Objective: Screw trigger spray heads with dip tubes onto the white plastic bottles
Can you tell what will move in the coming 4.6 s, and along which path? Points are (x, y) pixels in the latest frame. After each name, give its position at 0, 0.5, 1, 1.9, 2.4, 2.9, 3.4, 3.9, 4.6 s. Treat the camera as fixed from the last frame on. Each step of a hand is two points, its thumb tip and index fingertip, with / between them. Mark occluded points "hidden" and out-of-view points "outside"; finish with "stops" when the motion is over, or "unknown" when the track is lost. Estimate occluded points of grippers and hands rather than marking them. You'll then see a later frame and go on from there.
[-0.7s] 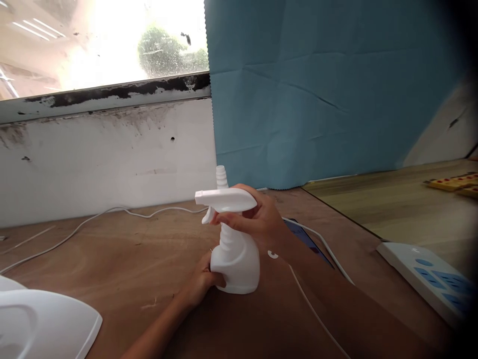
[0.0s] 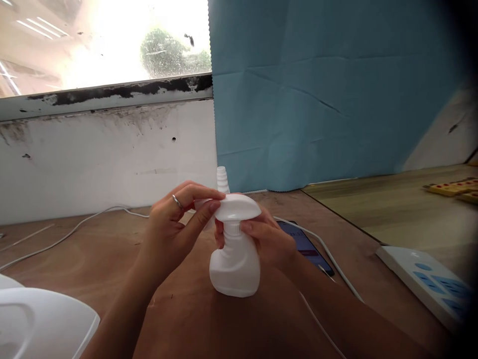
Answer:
white plastic bottle: (235, 266) (232, 269) (233, 271) (236, 273) (199, 302) (60, 302) (58, 303) (53, 308) (53, 308)
white trigger spray head with dip tube: (232, 209) (232, 210) (232, 212) (235, 211) (178, 236) (20, 266) stops
white trigger spray head: (241, 235) (241, 235) (241, 235) (241, 235) (241, 235) (241, 235) (241, 235) (241, 235) (242, 255)
left hand: (217, 204)/(222, 203) (214, 204)/(221, 207) (213, 206)/(220, 208) (217, 208)/(225, 190) (248, 283)/(242, 256) (191, 267)/(195, 267) (170, 249)/(171, 248) (229, 246)/(230, 237) (241, 264)/(239, 252)
right hand: (240, 224)/(223, 208) (227, 232)/(222, 191) (227, 234)/(218, 201) (227, 241)/(219, 242) (174, 277)/(176, 253) (0, 345)/(41, 273) (1, 343)/(41, 269) (197, 252)/(191, 234) (278, 263)/(268, 264)

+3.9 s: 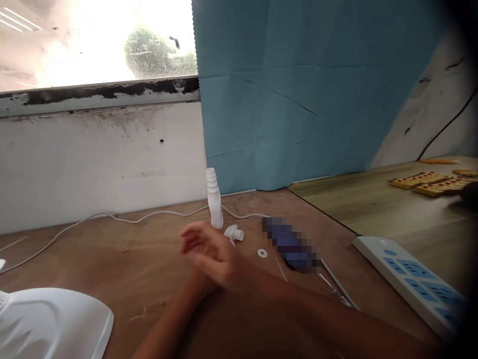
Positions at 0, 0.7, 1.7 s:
white trigger spray head: (234, 234) (233, 254) (243, 276)
left hand: (221, 247)/(221, 237) (232, 263)/(230, 251) (242, 289)/(245, 272)
right hand: (188, 255)/(181, 237) (267, 259)/(258, 261) (252, 282)/(245, 271)

